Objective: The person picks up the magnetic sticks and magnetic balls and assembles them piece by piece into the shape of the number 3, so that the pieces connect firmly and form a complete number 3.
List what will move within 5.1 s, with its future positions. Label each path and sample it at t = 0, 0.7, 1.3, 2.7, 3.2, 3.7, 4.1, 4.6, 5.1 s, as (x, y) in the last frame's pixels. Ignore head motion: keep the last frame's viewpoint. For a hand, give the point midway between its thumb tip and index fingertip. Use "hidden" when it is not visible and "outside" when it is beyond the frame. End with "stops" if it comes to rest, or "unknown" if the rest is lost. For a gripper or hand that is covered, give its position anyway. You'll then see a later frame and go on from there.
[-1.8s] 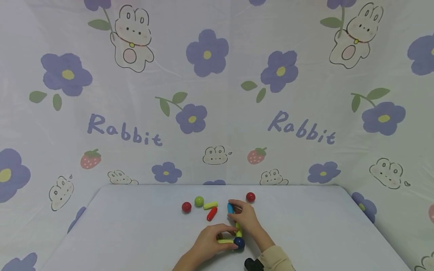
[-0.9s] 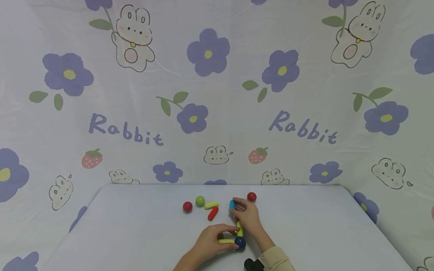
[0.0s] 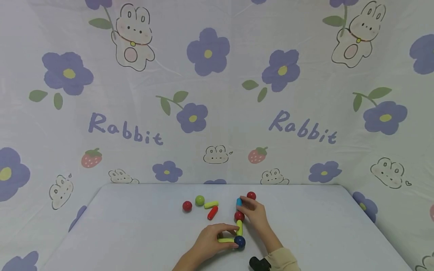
red magnetic ball: (252, 196) (252, 196) hidden (249, 199) (242, 198) (237, 196) (236, 197) stops
right hand: (241, 195) (241, 197) (249, 188) (249, 191) (244, 191) (240, 189) stops

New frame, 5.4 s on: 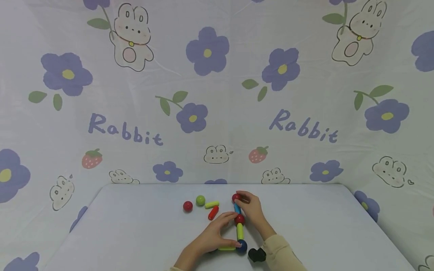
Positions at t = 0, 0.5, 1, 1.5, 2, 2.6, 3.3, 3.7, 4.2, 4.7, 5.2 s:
red magnetic stick: (214, 213) (214, 213) (214, 213) (214, 213) (214, 213) (213, 212) (217, 204) (220, 199) (223, 197) (225, 198) (226, 199)

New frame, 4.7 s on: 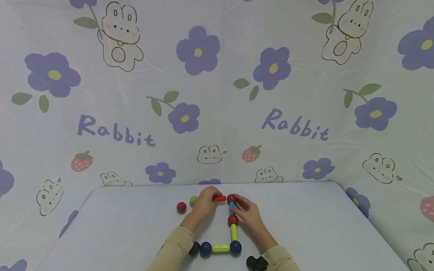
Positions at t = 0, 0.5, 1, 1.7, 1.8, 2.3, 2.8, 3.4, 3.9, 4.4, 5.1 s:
green magnetic ball: (193, 201) (193, 201) (193, 201) (193, 201) (193, 201) (196, 200) (196, 200) (198, 196) (206, 197) stops
left hand: (223, 192) (224, 193) (223, 191) (208, 188) (207, 188) (204, 192) (204, 193) (207, 189) (213, 189) stops

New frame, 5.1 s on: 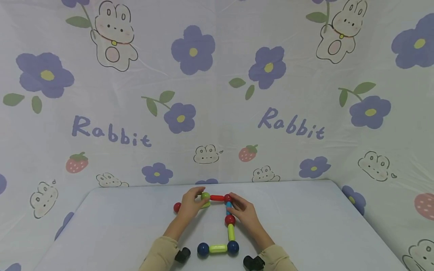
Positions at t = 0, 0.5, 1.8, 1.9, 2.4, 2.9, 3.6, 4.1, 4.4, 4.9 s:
yellow-green magnetic stick: (205, 205) (204, 205) (207, 212) (209, 214) (214, 218) (215, 219) stops
left hand: (212, 188) (207, 197) (210, 205) (212, 206) (216, 210) (217, 211) (220, 212) (217, 207) (211, 200) (199, 191)

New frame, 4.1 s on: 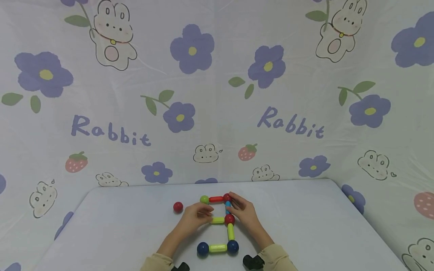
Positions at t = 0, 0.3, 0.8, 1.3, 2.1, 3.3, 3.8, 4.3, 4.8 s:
red magnetic ball: (178, 207) (178, 207) (178, 206) (179, 206) (184, 208) (204, 219) stops
left hand: (216, 207) (211, 200) (199, 191) (191, 195) (196, 200) (213, 212) (216, 213) stops

